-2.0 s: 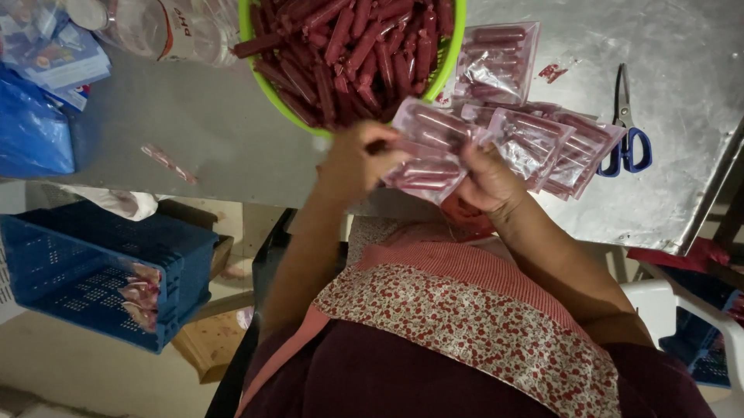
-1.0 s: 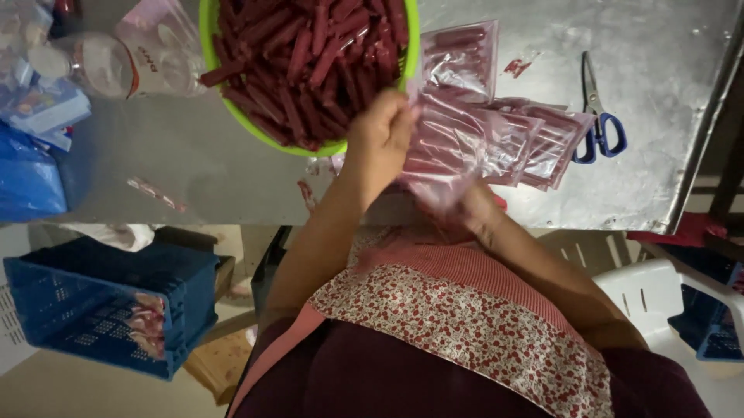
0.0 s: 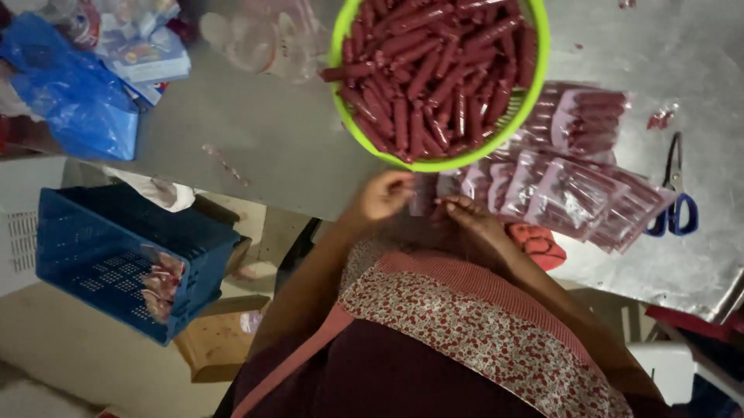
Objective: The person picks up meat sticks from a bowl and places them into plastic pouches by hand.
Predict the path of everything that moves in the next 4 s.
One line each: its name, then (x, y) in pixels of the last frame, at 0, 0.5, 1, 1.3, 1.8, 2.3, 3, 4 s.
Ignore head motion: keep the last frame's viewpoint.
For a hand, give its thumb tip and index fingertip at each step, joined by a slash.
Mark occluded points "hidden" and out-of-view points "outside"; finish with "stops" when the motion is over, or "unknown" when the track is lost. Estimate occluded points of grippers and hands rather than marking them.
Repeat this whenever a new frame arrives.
pink printed plastic pouch: hidden (291, 27) (291, 27) (278, 18) (260, 17) (229, 14) (364, 156) (510, 196)
left hand: (414, 196)/(415, 177) (264, 82)/(257, 79) (288, 52)/(276, 47) (282, 53)/(273, 51) (260, 52)/(256, 57) (224, 40)/(229, 49) (372, 205)/(370, 174) (437, 110)/(428, 45)
right hand: (448, 201)/(444, 195) (419, 206)/(416, 200) (399, 188)/(402, 187) (401, 183)/(407, 188) (397, 200)/(398, 198) (387, 200)/(382, 195) (358, 208)/(360, 189) (533, 203)/(535, 189)

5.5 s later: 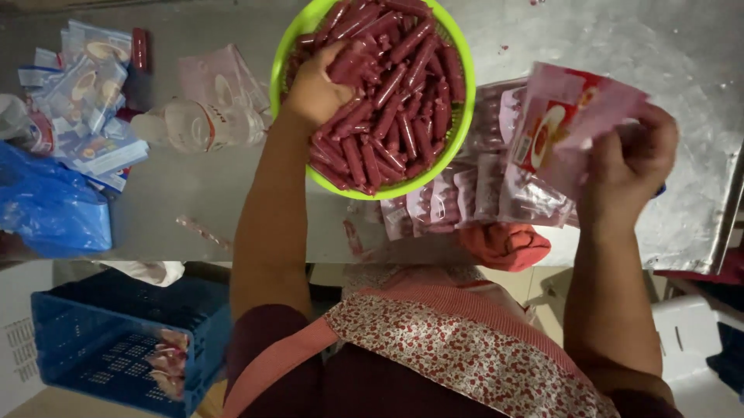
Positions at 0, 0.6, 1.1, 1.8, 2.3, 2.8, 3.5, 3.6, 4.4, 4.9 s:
pink printed plastic pouch: (570, 128) (394, 123) (359, 138) (363, 141) (395, 159) (398, 170) (412, 193) (419, 189) (436, 168) (432, 180)
bunch of red meat sticks: (352, 65) (367, 173) (371, 163) (376, 165) (401, 171) (409, 182) (421, 197) (429, 192) (440, 178) (434, 191)
red meat stick: hidden hidden hidden hidden hidden hidden hidden hidden (359, 154) (426, 165)
left hand: (353, 94)/(346, 43) (374, 187)/(378, 167) (382, 185)/(383, 141) (379, 174)/(386, 151) (372, 177)/(381, 138) (379, 211)/(382, 152) (383, 198)/(390, 184) (366, 142)/(363, 125) (352, 173)/(345, 152) (402, 185)/(406, 165)
right hand: (606, 134)/(628, 114) (399, 112)/(392, 98) (373, 139)/(365, 127) (373, 157)/(365, 146) (427, 185)/(415, 133) (423, 196)/(405, 155) (433, 208)/(409, 177) (438, 204)/(421, 178) (468, 154)/(429, 139) (463, 171)/(435, 169)

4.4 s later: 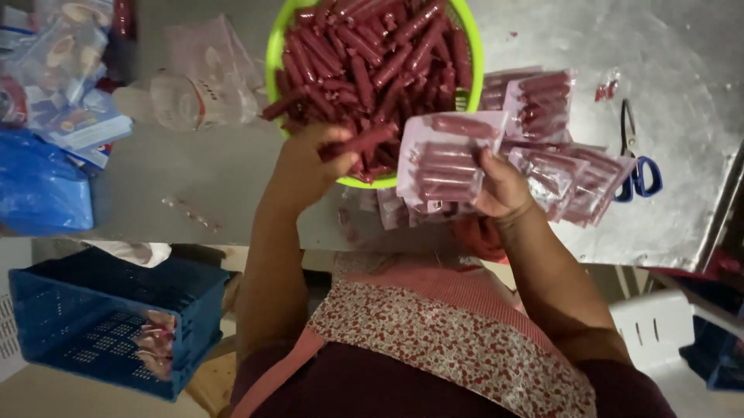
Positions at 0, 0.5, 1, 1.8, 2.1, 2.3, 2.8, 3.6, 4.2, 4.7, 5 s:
pink printed plastic pouch: (448, 159) (435, 172) (450, 163) (463, 168) (463, 175) (469, 173) (485, 169) (539, 108) (546, 112) stops
bunch of red meat sticks: (449, 170) (441, 182) (463, 171) (479, 179) (479, 186) (486, 183) (502, 179) (553, 103) hidden hidden hidden
red meat stick: (365, 140) (435, 155) (467, 146) (482, 155) (479, 159) (456, 151) (502, 158) hidden hidden hidden hidden
left hand: (357, 160)/(350, 137) (409, 174)/(415, 154) (413, 158)/(400, 130) (453, 170)/(444, 147) (481, 178)/(464, 161) (449, 162)/(434, 143) (494, 171)/(458, 122) (548, 147)/(544, 106) (242, 185)/(241, 173) (174, 76)/(182, 83) (199, 76)/(195, 84)
right hand: (480, 145)/(440, 127) (470, 162)/(440, 159) (493, 155)/(455, 139) (522, 145)/(463, 148) (513, 149)/(461, 152) (533, 145)/(471, 153) (554, 135)/(482, 140) (529, 145)/(546, 105) (502, 136)/(510, 109) (472, 140)/(483, 116) (477, 122)/(483, 101)

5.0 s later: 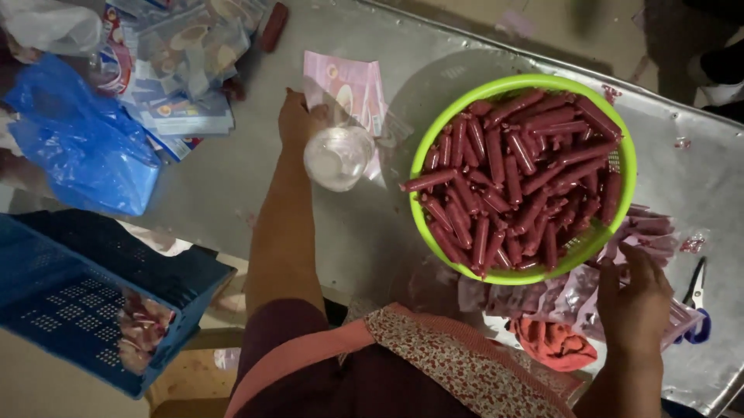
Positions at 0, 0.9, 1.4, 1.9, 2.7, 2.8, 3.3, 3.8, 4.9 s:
pink printed plastic pouch: (339, 87) (452, 247) (541, 283) (597, 304) (618, 331) (614, 329) (597, 330) (585, 326) (631, 310)
bunch of red meat sticks: hidden hidden hidden hidden (556, 112) (552, 116) (570, 106) (524, 105) (567, 132)
left hand: (321, 106)/(313, 111) (467, 297)/(481, 271) (535, 319)/(543, 290) (568, 317)/(574, 304) (550, 147)/(593, 107) (548, 151)/(582, 117) (559, 130)/(591, 111) (503, 118)/(536, 83) (549, 153)/(599, 124)
right hand: (610, 259)/(622, 243) (487, 293)/(471, 269) (552, 285)/(560, 299) (629, 299)/(632, 298) (654, 346)/(651, 340) (650, 346)/(648, 338) (635, 341)/(631, 329) (618, 334)/(615, 324) (669, 324)/(669, 316)

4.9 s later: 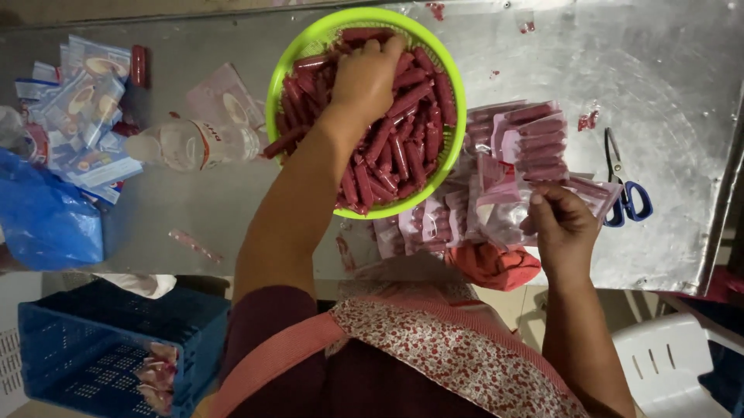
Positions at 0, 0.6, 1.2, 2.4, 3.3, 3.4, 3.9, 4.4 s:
pink printed plastic pouch: (505, 200) (440, 156) (418, 160) (424, 168) (468, 200) stops
bunch of red meat sticks: (378, 58) (402, 216) (401, 207) (414, 186) (473, 205) stops
left hand: (374, 83)/(400, 40) (419, 222)/(418, 205) (410, 211)/(418, 179) (427, 192)/(421, 165) (456, 241)/(467, 171) (455, 239)/(464, 178) (463, 228)/(469, 185) (460, 215)/(450, 181)
right hand: (535, 199)/(536, 192) (459, 144)/(461, 133) (418, 158)/(414, 155) (432, 163)/(425, 155) (482, 214)/(469, 195) (477, 212)/(464, 193) (472, 208)/(473, 190) (476, 205)/(469, 188)

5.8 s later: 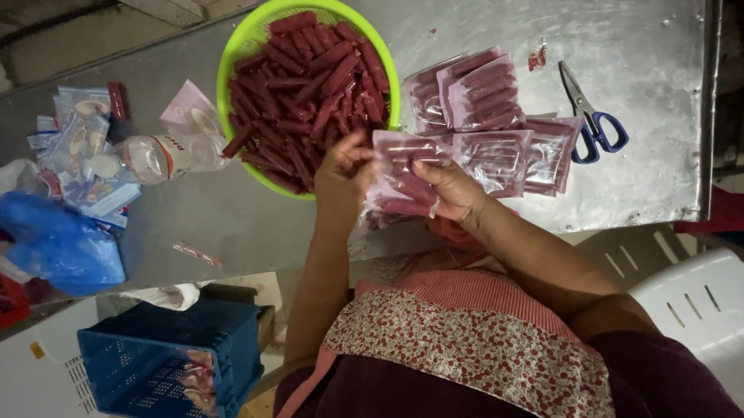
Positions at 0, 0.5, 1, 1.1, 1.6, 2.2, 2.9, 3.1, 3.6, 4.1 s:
pink printed plastic pouch: (408, 175) (401, 177) (413, 192) (412, 206) (417, 175) (421, 169) (418, 179) (408, 187) (423, 194) (392, 190)
bunch of red meat sticks: (409, 180) (404, 180) (413, 195) (412, 210) (417, 186) (421, 179) (417, 192) (408, 195) (423, 204) hidden
left hand: (382, 166)/(359, 132) (400, 166)/(381, 142) (408, 188)/(401, 184) (418, 184)/(413, 181) (416, 183)/(406, 172) (415, 172)/(395, 138) (387, 172)/(384, 164) (377, 182)/(376, 174) (403, 196)/(400, 191) (370, 209)/(362, 191)
right hand: (406, 164)/(396, 154) (428, 145)/(389, 151) (428, 204)/(402, 163) (414, 201)/(419, 192) (437, 149)/(439, 153) (421, 178)/(424, 151) (435, 166)/(434, 169) (413, 202)/(413, 180) (429, 198)/(434, 173) (410, 188)/(400, 173)

